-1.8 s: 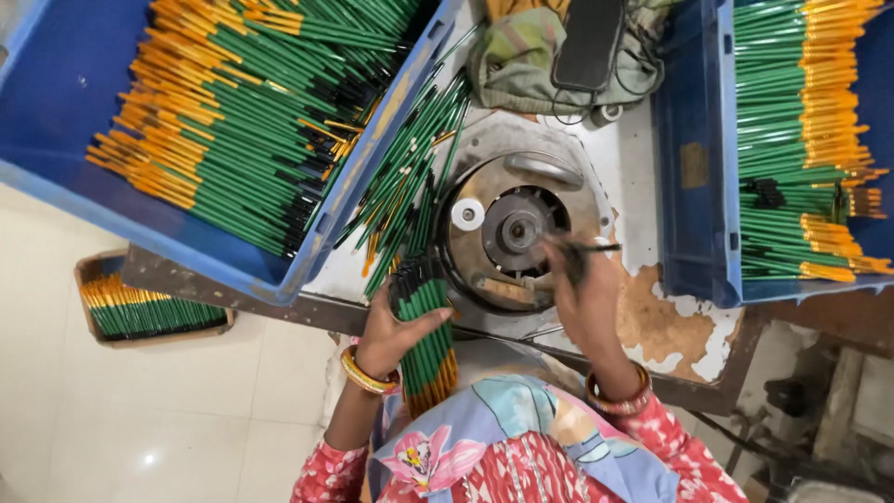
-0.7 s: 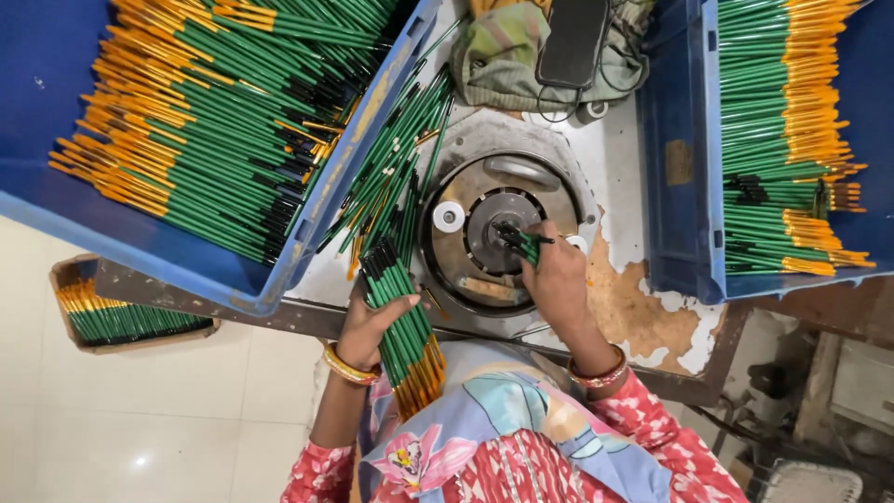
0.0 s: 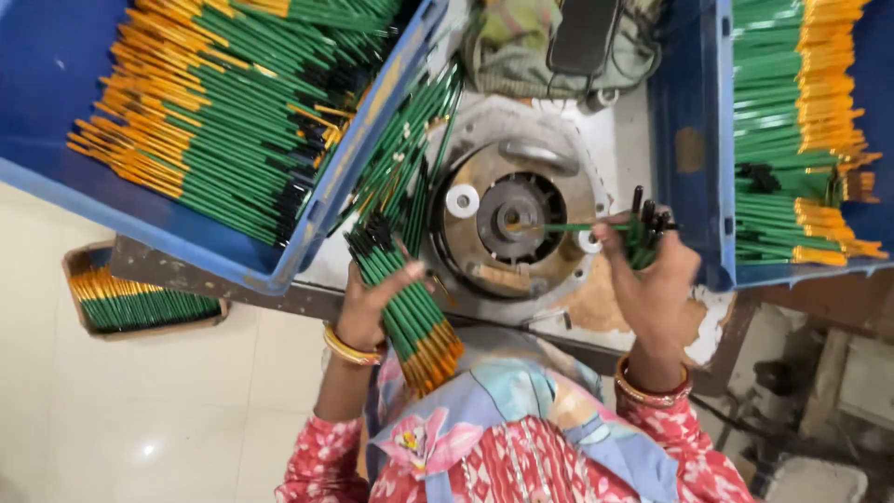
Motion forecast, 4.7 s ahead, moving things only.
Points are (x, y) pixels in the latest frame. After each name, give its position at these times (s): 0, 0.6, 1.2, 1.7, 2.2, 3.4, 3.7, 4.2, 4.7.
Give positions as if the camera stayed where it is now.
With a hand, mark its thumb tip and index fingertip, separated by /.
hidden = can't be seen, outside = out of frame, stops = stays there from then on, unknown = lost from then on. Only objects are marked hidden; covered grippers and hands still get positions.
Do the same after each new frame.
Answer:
large bundle of green paintbrushes: (407, 309) (414, 322) (446, 312) (415, 325) (419, 319) (423, 317) (432, 311) (419, 319) (421, 319)
small bunch of green paintbrushes: (640, 238) (540, 240) (499, 307) (542, 243) (543, 234) (542, 242) (558, 275) (549, 243) (544, 240)
left hand: (415, 271)/(407, 253) (427, 288)/(418, 270) (471, 328)/(464, 280) (428, 293)/(421, 281) (436, 296)/(428, 278) (438, 294)/(428, 270) (458, 304)/(444, 270) (438, 294)/(427, 272) (438, 293)/(430, 275)
right hand: (584, 245)/(594, 241) (531, 251)/(537, 223) (504, 326)/(505, 303) (534, 255)/(533, 224) (536, 241)/(543, 212) (534, 251)/(546, 222) (538, 250)/(554, 241) (549, 249)/(556, 214) (533, 246)/(545, 222)

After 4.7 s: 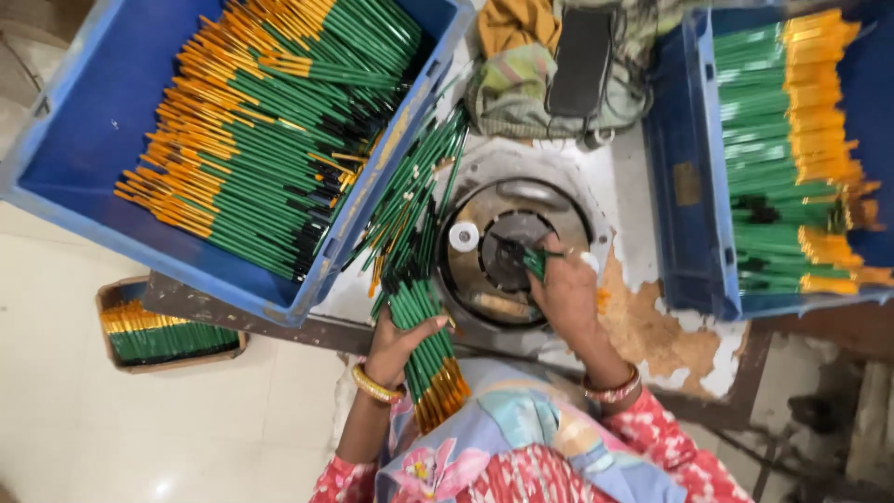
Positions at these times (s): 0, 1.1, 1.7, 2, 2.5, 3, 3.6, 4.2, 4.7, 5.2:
large bundle of green paintbrushes: (425, 347) (422, 344) (442, 339) (418, 342) (426, 347) (453, 334) (424, 344) (420, 335) (416, 333) (427, 336)
small bunch of green paintbrushes: (541, 264) (549, 263) (506, 325) (568, 279) (534, 269) (509, 327) (538, 267) (576, 279) (769, 232) hidden
left hand: (441, 320)/(432, 303) (437, 318)/(430, 300) (470, 353)/(458, 307) (438, 321)/(430, 308) (438, 318)/(432, 302) (472, 351)/(452, 294) (441, 320)/(436, 303) (435, 319)/(431, 294) (434, 312)/(426, 290) (448, 326)/(439, 299)
right hand: (530, 270)/(540, 247) (536, 276)/(541, 242) (488, 323)/(495, 296) (547, 266)/(556, 254) (526, 274)/(541, 239) (489, 329)/(509, 312) (530, 278)/(537, 245) (571, 287)/(580, 245) (711, 232)/(718, 196) (650, 229)/(658, 211)

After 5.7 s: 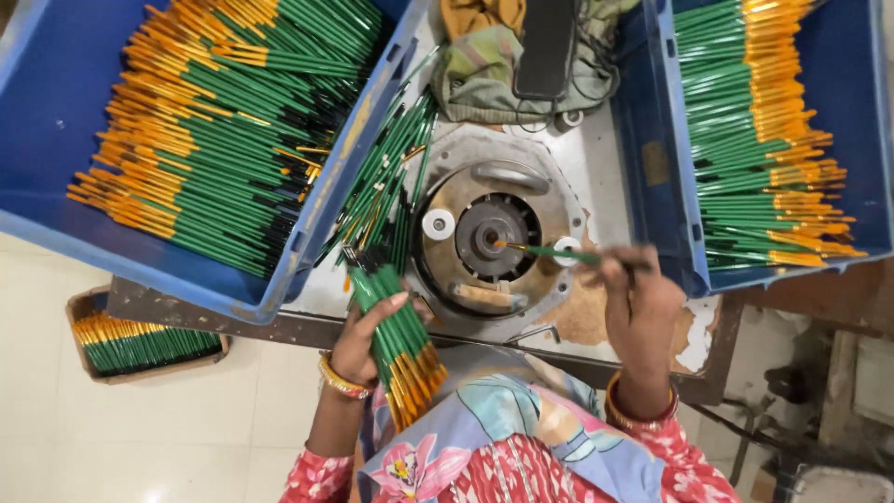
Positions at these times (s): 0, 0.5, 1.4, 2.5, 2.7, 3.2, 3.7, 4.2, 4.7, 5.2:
large bundle of green paintbrushes: (395, 335) (398, 327) (408, 317) (426, 311) (410, 325) (406, 319) (412, 273) (427, 279) (395, 269) (396, 280)
small bunch of green paintbrushes: (573, 256) (524, 236) (548, 236) (521, 294) (524, 238) (509, 236) (537, 211) (481, 286) (506, 223) (502, 217)
left hand: (399, 296)/(398, 283) (407, 298)/(402, 284) (429, 291)/(423, 278) (458, 320)/(450, 275) (424, 290)/(421, 280) (418, 294)/(414, 283) (431, 292)/(422, 266) (443, 298)/(435, 257) (418, 267)/(411, 255) (411, 275)/(400, 255)
right hand: (602, 256)/(600, 254) (511, 243)/(522, 236) (519, 262)/(521, 253) (498, 306)/(499, 285) (542, 255)/(533, 227) (510, 243)/(518, 224) (517, 224)/(522, 198) (465, 302)/(471, 278) (510, 235)/(519, 216) (500, 229)/(513, 201)

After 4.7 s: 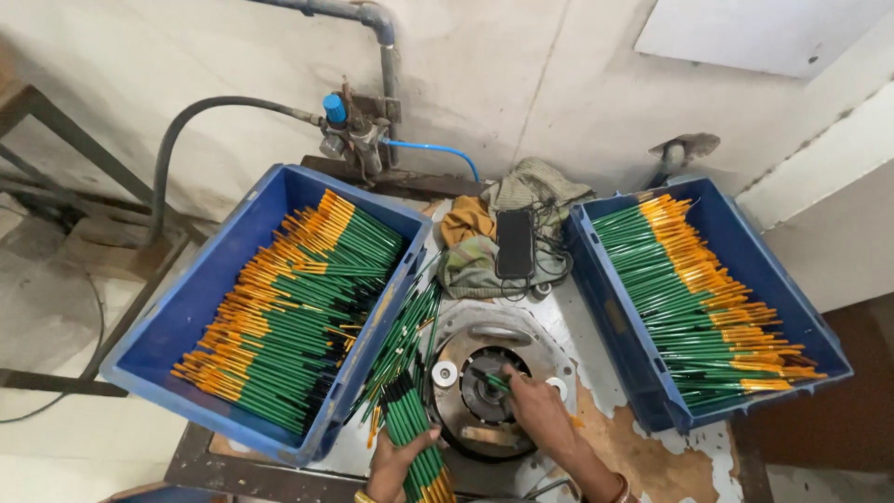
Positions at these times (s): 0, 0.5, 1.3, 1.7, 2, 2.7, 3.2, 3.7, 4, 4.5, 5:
large bundle of green paintbrushes: (415, 442) (416, 451) (412, 460) (419, 471) (423, 466) (419, 476) (424, 472) (437, 465) (419, 475) (428, 475) (433, 470)
small bunch of green paintbrushes: (501, 384) (498, 381) (521, 382) (503, 388) (500, 389) (505, 390) (498, 393) (477, 438) (518, 390) (501, 395) (484, 428)
left hand: (434, 436)/(428, 428) (429, 443)/(418, 428) (430, 436)/(417, 423) (436, 455)/(425, 440) (440, 456)/(433, 444) (429, 444)/(424, 435) (437, 449)/(432, 443) (458, 474)/(446, 447) (435, 445)/(424, 437) (437, 448)/(433, 444) (459, 478)/(453, 459)
right hand: (506, 394)/(510, 377) (499, 392)/(504, 366) (520, 388)/(521, 373) (504, 403)/(504, 374) (507, 396)/(505, 378) (520, 397)/(514, 372) (498, 399)/(502, 383) (470, 446)/(478, 420) (515, 399)/(522, 381) (505, 402)/(507, 380) (482, 433)/(488, 403)

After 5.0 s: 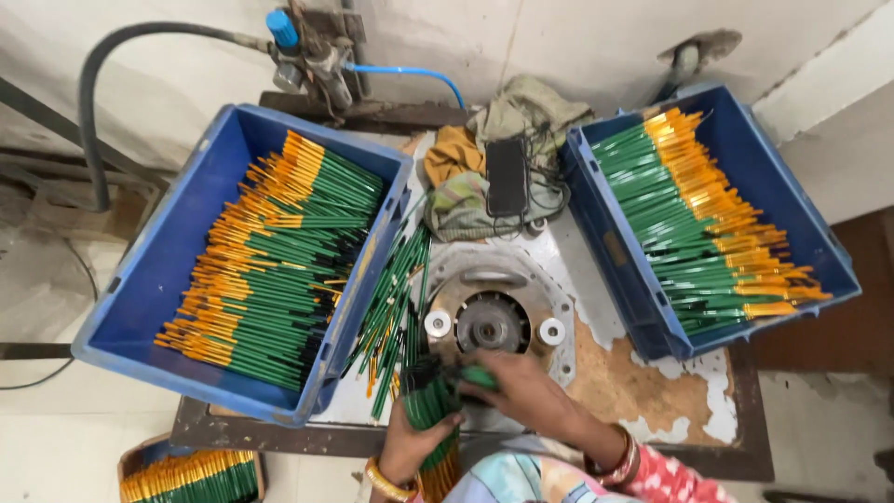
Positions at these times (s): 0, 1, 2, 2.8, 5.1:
large bundle of green paintbrushes: (430, 414) (425, 414) (416, 421) (440, 423) (396, 409)
small bunch of green paintbrushes: (479, 376) (501, 328) (497, 335) (493, 398) (473, 338)
left hand: (456, 421)/(450, 402) (435, 400)/(425, 387) (426, 401)/(421, 393) (464, 434)/(453, 401) (403, 418)/(399, 383)
right hand: (477, 381)/(482, 351) (505, 341)/(506, 318) (504, 357)/(500, 323) (479, 408)/(486, 390) (484, 341)/(475, 320)

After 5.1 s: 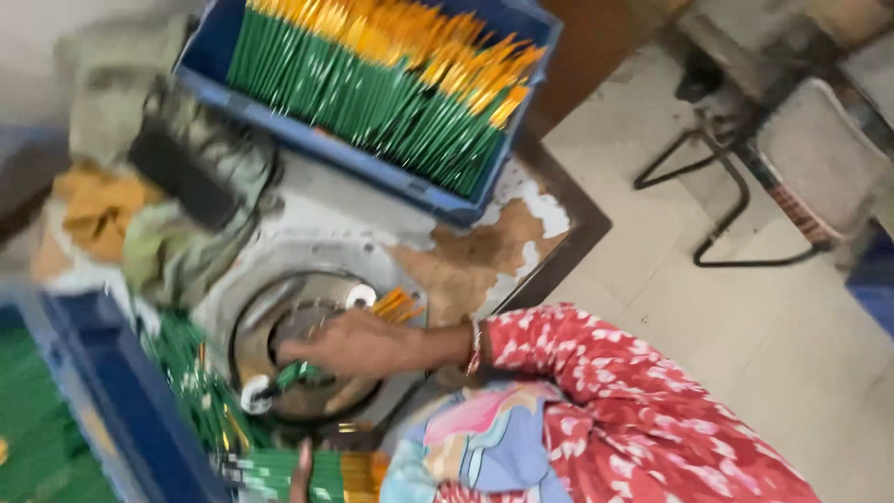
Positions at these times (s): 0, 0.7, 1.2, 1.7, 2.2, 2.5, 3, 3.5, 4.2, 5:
large bundle of green paintbrushes: (307, 475) (303, 453) (298, 479) (302, 459) (308, 453) (308, 450) (300, 455) stops
small bunch of green paintbrushes: (307, 367) (325, 376) (325, 329) (312, 335) (335, 396) (322, 329) (318, 334) (327, 395) (321, 319) (333, 312)
left hand: (318, 478)/(293, 449) (325, 435)/(307, 424) (280, 457)/(270, 438) (298, 440)/(288, 430) (337, 439)/(313, 423) (310, 427)/(305, 419) (301, 434)/(293, 425) (333, 446)/(306, 426) (299, 433)/(296, 425) (304, 436)/(292, 422)
right hand: (322, 357)/(293, 352) (322, 389)/(288, 366) (313, 339)/(298, 322) (325, 340)/(293, 324) (323, 401)/(322, 375) (310, 346)/(301, 328) (329, 339)/(299, 322) (326, 404)/(305, 387) (331, 330)/(305, 316) (307, 357)/(304, 340)

